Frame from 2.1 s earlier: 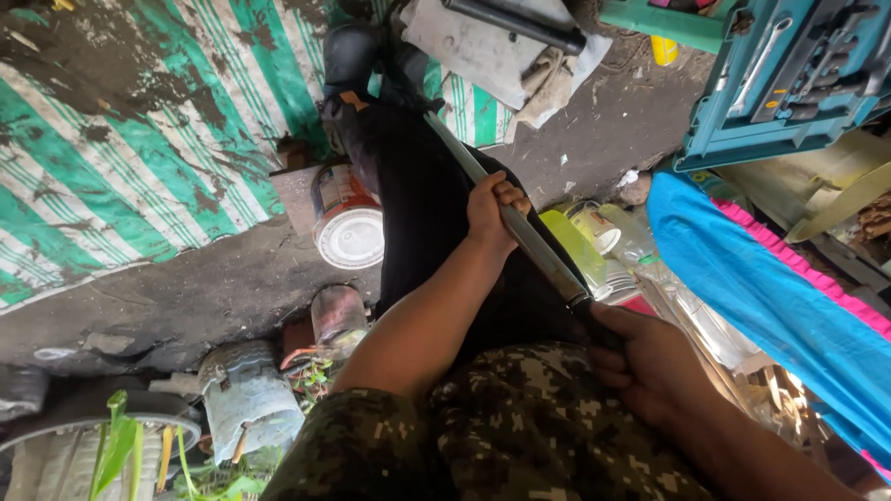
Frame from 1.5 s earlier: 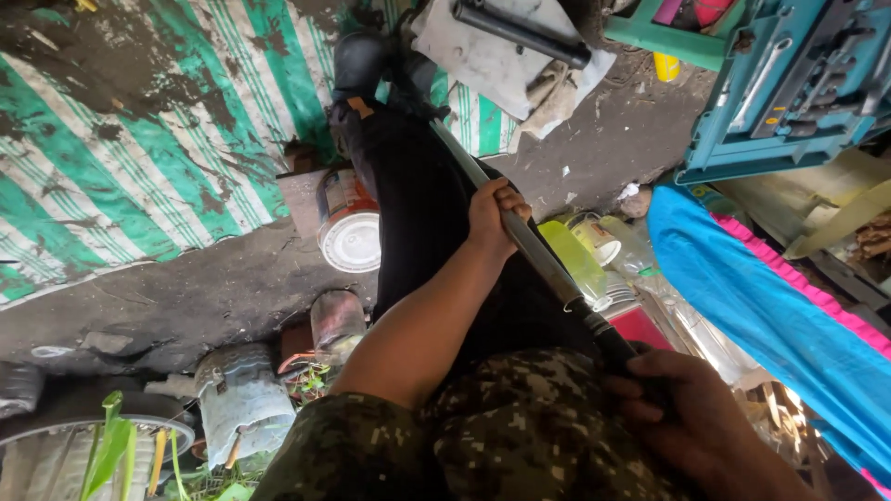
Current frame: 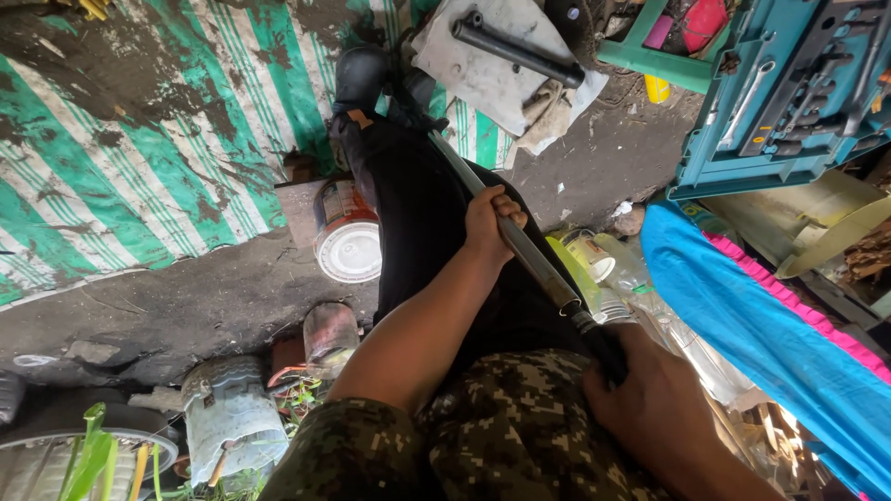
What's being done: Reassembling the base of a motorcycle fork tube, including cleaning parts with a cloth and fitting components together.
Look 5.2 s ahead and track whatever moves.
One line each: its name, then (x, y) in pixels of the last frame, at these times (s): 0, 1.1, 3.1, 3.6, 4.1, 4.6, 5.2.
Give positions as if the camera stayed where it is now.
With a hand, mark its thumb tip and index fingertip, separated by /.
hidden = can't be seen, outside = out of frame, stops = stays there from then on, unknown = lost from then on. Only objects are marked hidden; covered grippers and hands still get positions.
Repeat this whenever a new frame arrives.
chrome and black fork tube assembly: (484, 195) (478, 195) (469, 178) (473, 172) (475, 167) (467, 161) (445, 79)
black cylindrical socket tool: (601, 348) (587, 332) (583, 303) (589, 291) (599, 289) (750, 275) (759, 137)
left hand: (499, 187)/(493, 196) (496, 188)/(491, 198) (490, 178)/(484, 186) (493, 173)/(487, 182) (498, 173)/(492, 179) (482, 156)/(475, 163) (468, 53)/(467, 85)
right hand: (594, 374)/(611, 339) (601, 319)/(581, 322) (585, 302)/(579, 315) (584, 291)/(574, 307) (590, 287)/(572, 302) (702, 289)/(691, 286) (717, 145)/(745, 135)

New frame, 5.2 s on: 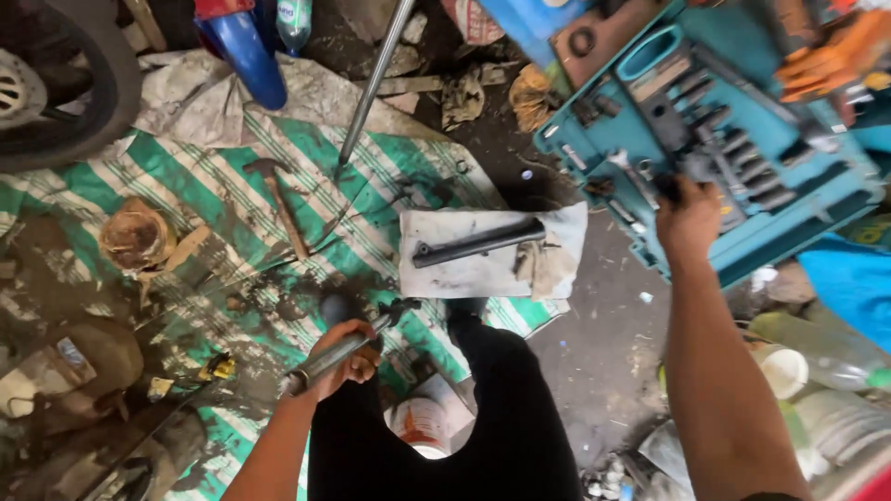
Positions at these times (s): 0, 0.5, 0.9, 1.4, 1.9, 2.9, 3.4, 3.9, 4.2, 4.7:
chrome and black fork tube assembly: (348, 348) (282, 297) (266, 314) (194, 379) (227, 405) (454, 382) (411, 376) (367, 369) (357, 331) (336, 334)
black cylindrical socket tool: (668, 188) (608, 227) stops
left hand: (355, 320)/(372, 334) (285, 322)/(296, 294) (302, 313)/(297, 307) (210, 349)/(200, 358) outside/(75, 478) (367, 282)/(382, 273) (278, 332)/(290, 324) (281, 321)/(291, 321) (282, 326)/(294, 317) (362, 363)/(305, 342)
right hand: (659, 201)/(678, 176) (410, 336)/(411, 311) (391, 323)/(401, 311) (388, 385)/(395, 381) (536, 363)/(493, 334) (595, 380)/(583, 346) unknown

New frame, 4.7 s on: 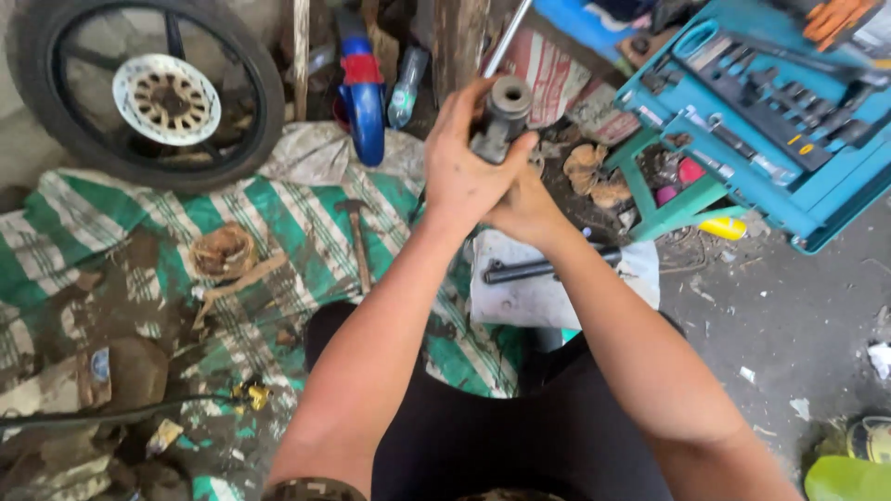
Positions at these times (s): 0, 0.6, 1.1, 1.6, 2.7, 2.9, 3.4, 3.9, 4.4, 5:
chrome and black fork tube assembly: (497, 136) (453, 195) (434, 244) hidden (421, 150) (421, 152) (417, 152) (404, 149) (402, 142) (404, 162)
metal hex key: hidden hidden (642, 285) (670, 284) (421, 99) (419, 111) (409, 120) (396, 126) (388, 112) (408, 130)
left hand: (532, 144)/(494, 81) (411, 114)/(411, 120) (355, 205)/(354, 194) unknown
right hand: (471, 212)/(474, 156) (678, 330)/(682, 330) (633, 284)/(640, 285) (661, 287)/(660, 277) (431, 116)/(408, 94) (425, 124)/(412, 103) (423, 132)/(415, 124) (442, 141)/(375, 120) (439, 130)/(376, 110) (394, 176)/(409, 111)

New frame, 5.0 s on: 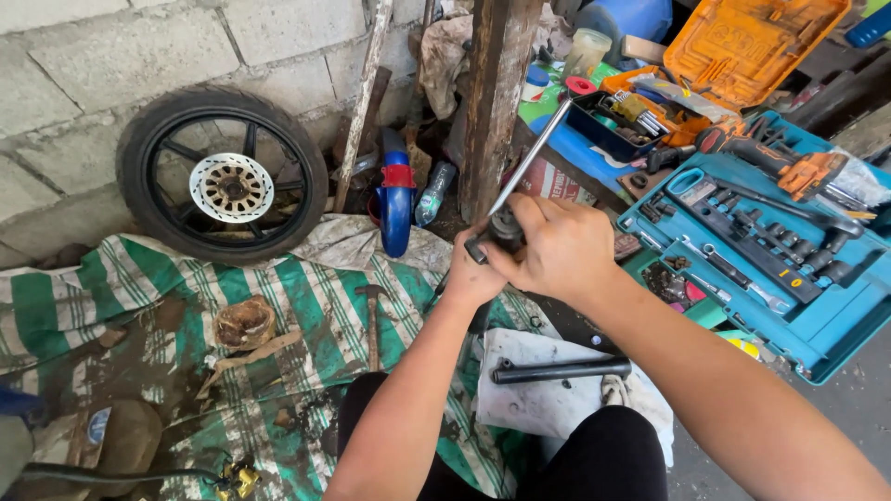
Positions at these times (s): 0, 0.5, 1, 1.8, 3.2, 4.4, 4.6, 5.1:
chrome and black fork tube assembly: (494, 244) (508, 261) (520, 262) (519, 256) (516, 249) stops
metal hex key: (512, 217) (524, 226) (508, 199) (502, 254) (540, 223) (516, 236) (547, 224) (535, 222)
left hand: (526, 238)/(518, 231) (540, 277)/(532, 254) (551, 267)/(546, 256) (547, 267)/(542, 245) (550, 267)/(543, 239) (544, 256)/(521, 227) (548, 255)/(538, 241) (544, 261)/(536, 247)
right hand: (493, 246)/(517, 205) (537, 249)/(505, 210) (558, 229)/(518, 224) (558, 233)/(527, 231) (547, 227)/(536, 230) (543, 217)/(530, 219) (545, 218)/(531, 221) (542, 221)/(524, 223)

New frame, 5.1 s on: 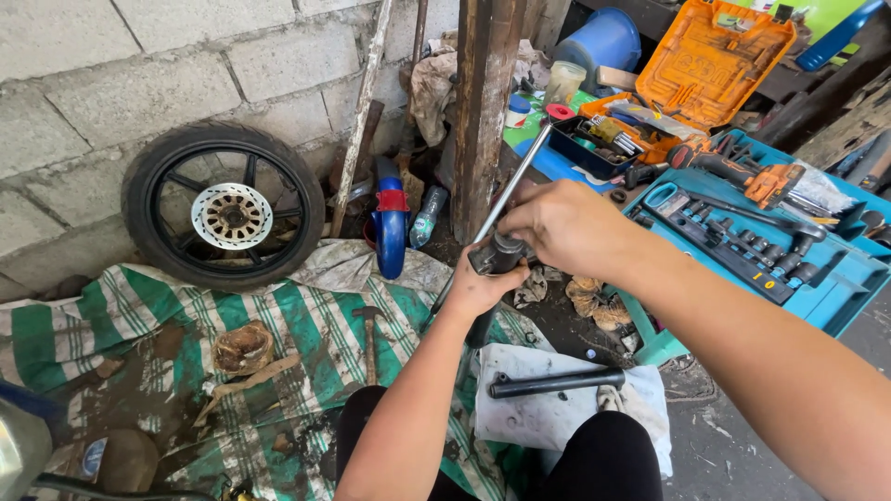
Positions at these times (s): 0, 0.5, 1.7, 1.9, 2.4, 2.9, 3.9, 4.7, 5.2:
metal hex key: (511, 232) (507, 230) (493, 247) (523, 245) (517, 230) (517, 217) (474, 260) (516, 232) (544, 245)
right hand: (518, 232)/(501, 235) (514, 234)/(499, 232) (520, 228)/(518, 222) (524, 231)/(509, 233) (521, 233)/(511, 227) (527, 220)/(525, 209) (514, 231)/(514, 227) (517, 226)/(529, 223) (548, 211)/(527, 199)

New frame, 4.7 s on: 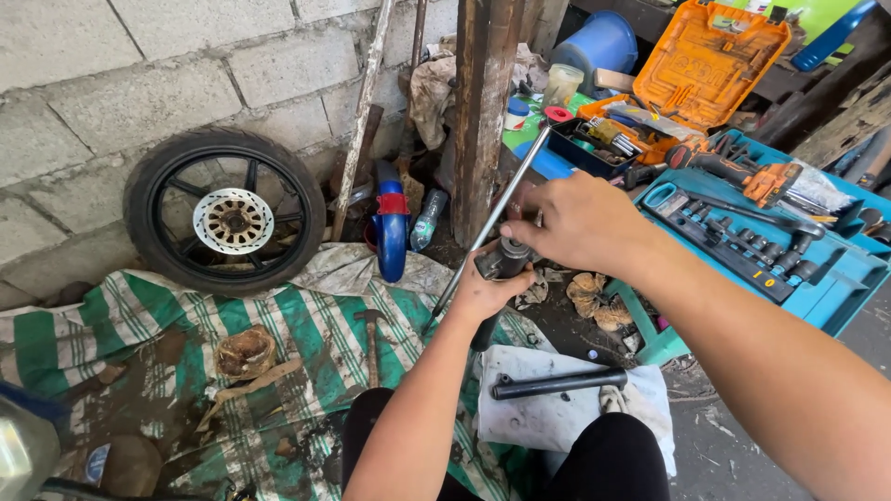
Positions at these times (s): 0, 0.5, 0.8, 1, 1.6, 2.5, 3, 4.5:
metal hex key: (515, 234) (543, 246) (517, 234) (479, 230) (532, 230) (509, 203) (526, 223) (531, 231)
right hand: (516, 228)/(528, 226) (546, 212)/(525, 202) (522, 231)/(516, 230) (533, 221)/(508, 222) (540, 233)/(518, 230) (524, 236)/(530, 229) (526, 229)/(531, 220) (531, 234)/(522, 231)

